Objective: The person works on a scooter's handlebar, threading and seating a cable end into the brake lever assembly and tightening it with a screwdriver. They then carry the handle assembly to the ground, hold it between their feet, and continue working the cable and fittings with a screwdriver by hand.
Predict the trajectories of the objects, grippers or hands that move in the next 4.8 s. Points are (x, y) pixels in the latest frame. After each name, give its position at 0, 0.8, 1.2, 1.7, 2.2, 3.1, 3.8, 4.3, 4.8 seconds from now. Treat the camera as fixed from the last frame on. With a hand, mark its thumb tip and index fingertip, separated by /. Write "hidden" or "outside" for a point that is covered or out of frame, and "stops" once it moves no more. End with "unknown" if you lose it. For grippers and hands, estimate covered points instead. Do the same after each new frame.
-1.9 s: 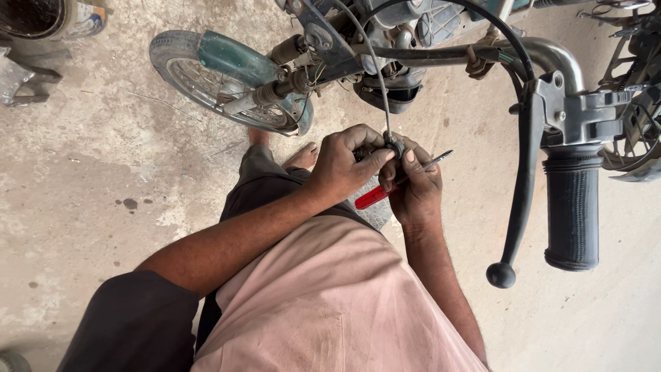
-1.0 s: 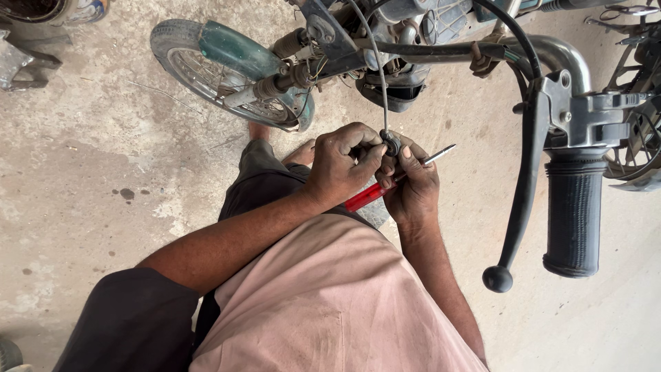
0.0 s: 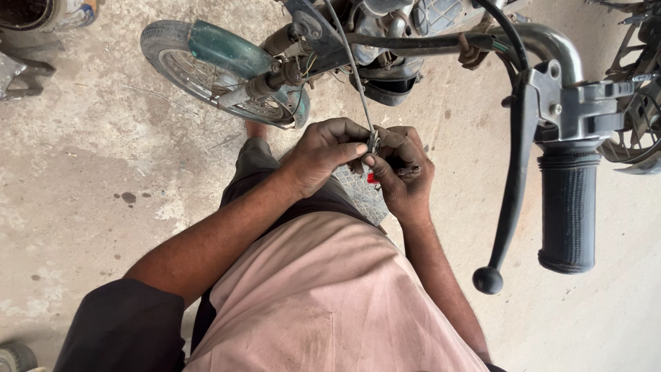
red-handled screwdriver: (390, 175) (391, 173) (399, 177) (408, 181) (401, 183) (394, 199) (390, 186) (396, 180) (398, 169)
grey cable: (352, 62) (344, 65) (359, 60) (372, 69) (380, 75) (340, 126) (350, 100) (358, 88) (356, 68)
small round metal fitting: (374, 142) (370, 144) (377, 140) (399, 148) (396, 147) (342, 169) (354, 160) (362, 158) (369, 154)
left hand: (362, 147)/(371, 141) (363, 153)/(357, 146) (369, 147)/(368, 144) (392, 158)/(372, 143) (387, 154)/(398, 138) (333, 176)/(347, 168) (350, 168)/(356, 160) (359, 159)/(362, 155) (366, 154)/(365, 153)
right hand: (364, 158)/(373, 134) (361, 157)/(372, 130) (373, 149)/(382, 128) (417, 148)/(392, 142) (419, 143)/(394, 155) (367, 175)/(371, 164) (358, 174)/(360, 162) (367, 169)/(367, 154) (367, 168)/(379, 158)

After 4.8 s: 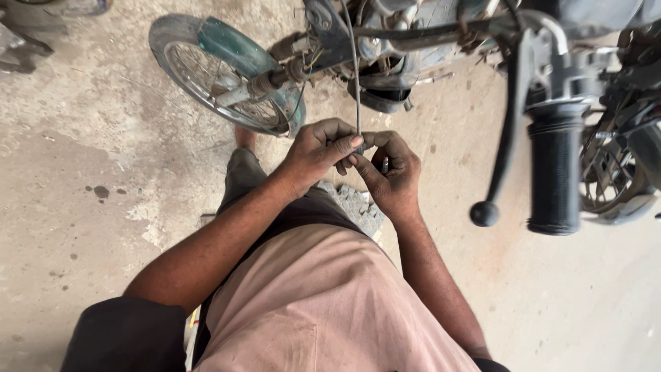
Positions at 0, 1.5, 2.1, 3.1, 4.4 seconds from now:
red-handled screwdriver: (384, 164) hidden hidden hidden (389, 183)
grey cable: (355, 64) (367, 85) (363, 93) (356, 118) (360, 80)
small round metal fitting: (358, 147) (374, 159) (366, 154) hidden (365, 167)
left hand: (355, 144)/(355, 147) (382, 148)/(385, 141) (369, 152)/(376, 144) (357, 176)/(372, 158) (375, 147)/(385, 140)
right hand: (355, 160)/(367, 151) (365, 166)/(365, 152) (356, 162)/(362, 153) (347, 167)/(374, 146) (371, 180)/(371, 156)

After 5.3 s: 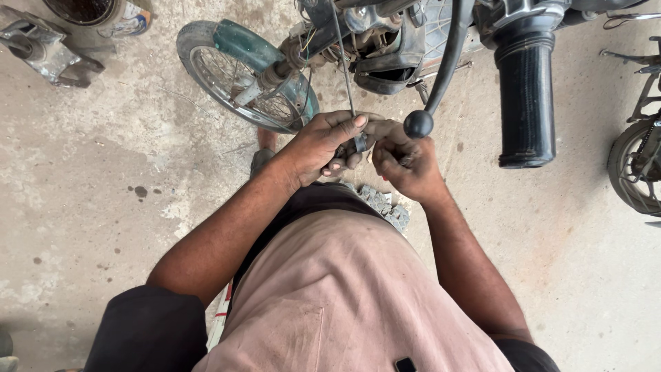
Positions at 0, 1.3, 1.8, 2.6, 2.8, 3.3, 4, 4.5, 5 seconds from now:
red-handled screwdriver: (398, 165) (310, 121) (303, 59) (308, 26) (299, 19) outside (319, 7) (329, 45) (316, 59)
grey cable: (344, 62) outside outside outside outside outside outside outside outside
small round metal fitting: (359, 143) (302, 79) (277, 36) outside outside outside outside (293, 31) (293, 31)
left hand: (360, 119)/(371, 131) (295, 60)/(301, 71) (266, 15)/(267, 41) outside/(272, 1) outside outside outside outside/(297, 9) outside/(299, 26)
right hand: (385, 161)/(367, 131) (312, 97)/(299, 51) (299, 49)/(285, 15) (273, 2)/outside outside outside outside (301, 33)/(306, 50) (295, 30)/(301, 32)

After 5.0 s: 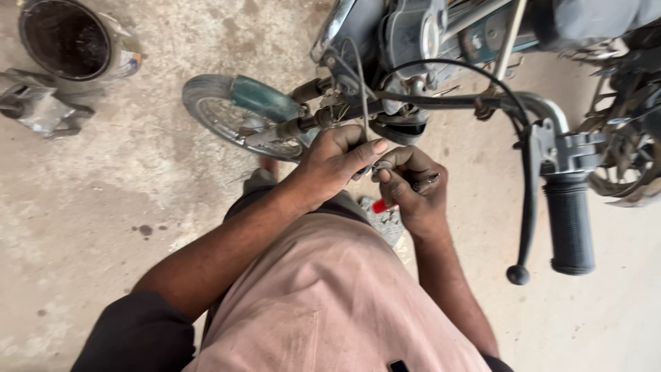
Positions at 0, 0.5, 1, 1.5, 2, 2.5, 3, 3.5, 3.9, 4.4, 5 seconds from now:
red-handled screwdriver: (403, 193) (408, 202) (423, 229) (420, 252) (367, 227) (151, 119) outside outside outside hidden hidden
grey cable: (362, 87) (359, 96) (361, 103) (378, 54) hidden hidden hidden hidden hidden hidden hidden
small round metal fitting: (380, 168) (385, 170) (400, 200) (399, 224) (342, 200) (112, 65) outside outside hidden hidden hidden
left hand: (381, 146)/(380, 158) (372, 152)/(363, 173) (349, 139)/(372, 167) (345, 195)/(360, 212) (259, 197)/(267, 204) outside outside outside outside outside unknown
right hand: (384, 171)/(385, 167) (382, 173)/(385, 173) (403, 203)/(400, 199) (401, 227)/(399, 225) (347, 201)/(343, 201) (119, 77)/(113, 49) outside outside unknown

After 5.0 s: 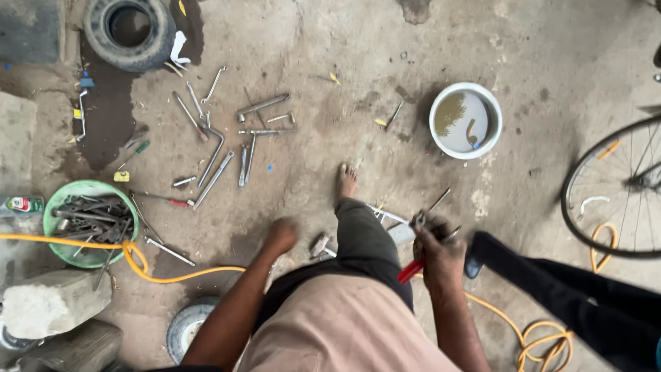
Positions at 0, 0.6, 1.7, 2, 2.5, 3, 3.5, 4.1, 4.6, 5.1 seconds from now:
red-handled screwdriver: (428, 256) outside outside outside outside outside outside outside outside outside
small round metal fitting: (419, 220) outside hidden hidden hidden hidden hidden hidden hidden hidden
left hand: (310, 212)/(306, 208) (273, 84)/(277, 87) outside outside outside outside outside outside outside outside
right hand: (420, 224)/(424, 213) outside outside outside outside outside outside outside outside outside

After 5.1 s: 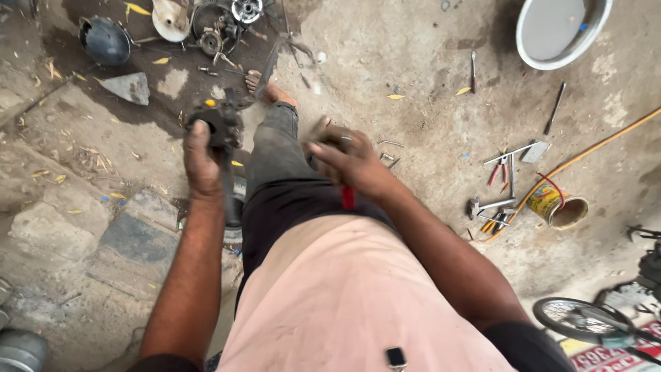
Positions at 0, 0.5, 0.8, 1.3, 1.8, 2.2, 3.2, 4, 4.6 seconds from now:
red-handled screwdriver: (347, 178) (402, 167) (357, 196) (269, 131) (217, 110) (191, 87) (207, 85) (230, 94) (235, 92)
black brake lever and switch assembly: (217, 129) (265, 130) (264, 148) (162, 86) (96, 34) (84, 13) (74, 22) (124, 41) (156, 53)
left hand: (197, 116)/(214, 99) (232, 110)/(261, 98) (231, 120)/(268, 116) (123, 57)/(180, 57) (118, 38)/(132, 28) (110, 13)/(134, 6) (95, 14)/(124, 3) (159, 70)/(158, 23) (188, 76)/(182, 51)
right hand: (320, 150)/(318, 153) (392, 192)/(401, 159) (361, 221)/(359, 187) (289, 167)/(271, 126) (221, 140)/(215, 120) (203, 111)/(195, 102) (224, 106)/(223, 88) (232, 99)/(235, 106) (221, 98)/(238, 104)

